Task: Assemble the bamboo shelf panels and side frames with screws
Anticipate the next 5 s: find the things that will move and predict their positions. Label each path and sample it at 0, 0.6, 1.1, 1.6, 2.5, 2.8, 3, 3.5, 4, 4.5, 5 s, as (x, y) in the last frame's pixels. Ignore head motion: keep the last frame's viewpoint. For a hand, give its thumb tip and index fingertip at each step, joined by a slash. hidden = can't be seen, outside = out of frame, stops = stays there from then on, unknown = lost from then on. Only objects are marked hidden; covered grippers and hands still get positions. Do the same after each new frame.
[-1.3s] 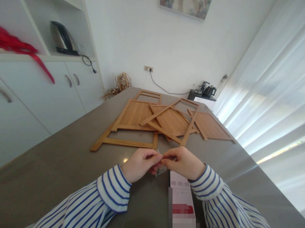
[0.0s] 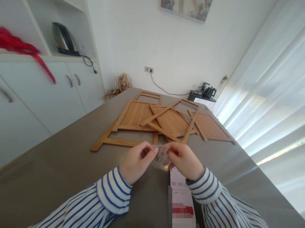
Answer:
small clear plastic zip bag: (163, 155) (159, 153) (155, 153) (156, 151) (155, 149) (155, 149) (153, 147) (151, 145) (149, 144) (151, 157) (151, 165)
small metal hex key: hidden hidden hidden hidden hidden hidden (159, 148) (170, 141) (158, 168) stops
bunch of metal screws: hidden (152, 155) (148, 152) (148, 153) (147, 152) (147, 152) (146, 149) (143, 147) (141, 146) (144, 156) (149, 164)
left hand: (158, 150)/(153, 156) (153, 149)/(153, 146) (151, 148)/(151, 148) (151, 147)/(150, 148) (151, 146)/(150, 147) (151, 146)/(149, 148) (148, 144)/(147, 145) (146, 143)/(144, 144) (144, 142)/(142, 143) (148, 151)/(146, 153) (153, 156)/(150, 158)
right hand: (168, 155)/(161, 154) (162, 154)/(161, 153) (163, 159)/(157, 154) (163, 155)/(162, 155) (164, 153)/(160, 152) (165, 153)/(162, 153) (168, 150)/(165, 151) (179, 144)/(178, 145) (166, 164)/(165, 166) (166, 159)/(164, 162) (157, 162)/(155, 160)

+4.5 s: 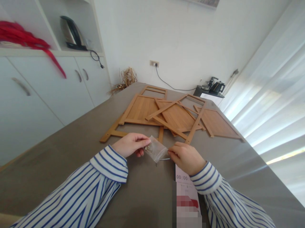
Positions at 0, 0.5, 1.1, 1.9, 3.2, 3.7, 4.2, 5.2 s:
small clear plastic zip bag: (156, 149) (156, 157) (159, 153) (159, 153) (159, 143) (161, 153) (149, 156) (135, 163)
bunch of metal screws: (149, 148) (154, 156) (158, 157) (158, 161) stops
left hand: (153, 142)/(151, 145) (158, 148)/(155, 150) (155, 147)/(154, 143) (156, 152)/(157, 150) (158, 148)/(156, 141) (159, 148)/(154, 145) (147, 147)/(144, 150) (149, 138)/(145, 136)
right hand: (170, 152)/(169, 155) (162, 154)/(159, 152) (166, 155)/(165, 156) (167, 157)/(166, 157) (165, 151)/(167, 146) (169, 151)/(168, 153) (175, 145)/(174, 149) (195, 140)/(194, 142)

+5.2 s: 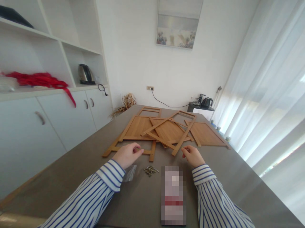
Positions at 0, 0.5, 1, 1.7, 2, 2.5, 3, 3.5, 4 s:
left hand: (142, 151)/(139, 150) (153, 143)/(152, 144) (152, 142)/(152, 144) (160, 142)/(160, 143) (159, 145)/(159, 144) (158, 144)/(156, 143) stops
right hand: (182, 150)/(182, 152) (178, 146)/(184, 142) (177, 143)/(175, 144) (169, 143)/(171, 145) (167, 143)/(171, 147) (167, 146)/(170, 150) (168, 146)/(171, 151) stops

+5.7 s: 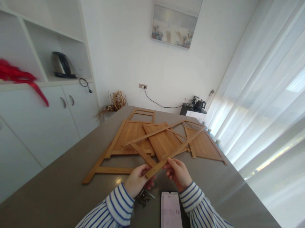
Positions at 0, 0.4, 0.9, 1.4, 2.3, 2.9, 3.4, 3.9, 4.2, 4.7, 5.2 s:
ladder-like bamboo side frame: (171, 139) (168, 136) (166, 134) (164, 128) (169, 126) (183, 129) (184, 128) (188, 134) (190, 137) (197, 139) (198, 139)
bamboo shelf panel: (165, 141) (165, 141) (165, 141) (165, 140) (161, 147) stops
left hand: (155, 174)/(153, 171) (145, 157)/(152, 161) (147, 160)/(149, 160) (146, 158)/(148, 157) (146, 160)/(149, 156) (147, 161)/(151, 159) (147, 162)/(151, 159) (149, 167)/(152, 160) (147, 170)/(150, 164) (150, 173)/(152, 170) (153, 149)/(153, 152)
right hand: (168, 157)/(167, 163) (160, 155)/(160, 161) (163, 161)/(165, 161) (157, 164)/(161, 155) (162, 179)/(161, 167) (160, 185)/(160, 171) (170, 169)/(170, 162) unknown

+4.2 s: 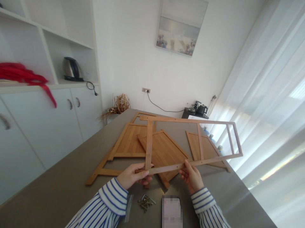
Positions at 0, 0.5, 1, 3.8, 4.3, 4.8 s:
ladder-like bamboo side frame: (193, 142) (200, 144) (201, 144) (218, 155) stops
bamboo shelf panel: (163, 152) (163, 152) (163, 152) (163, 147) (158, 142) (156, 138)
left hand: (150, 173)/(153, 167) (153, 177)/(155, 173) (156, 152)/(156, 155) (151, 149)/(148, 145) (144, 142)/(146, 140) (152, 142)/(152, 142)
right hand: (185, 160)/(186, 166) (187, 163)/(188, 167) (186, 163)/(186, 168) (224, 158)/(220, 165) stops

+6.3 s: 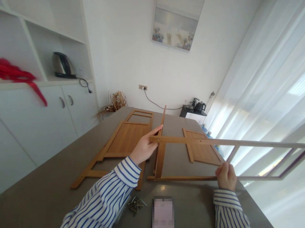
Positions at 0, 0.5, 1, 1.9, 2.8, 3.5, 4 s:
left hand: (161, 140)/(162, 127) (158, 141)/(164, 129) (162, 147)/(165, 130) (166, 147)/(168, 132) (167, 149)/(170, 134) (168, 151)/(171, 134) (167, 149)/(169, 134)
right hand: (225, 164)/(221, 171) (220, 167)/(216, 173) (220, 171)/(218, 172) stops

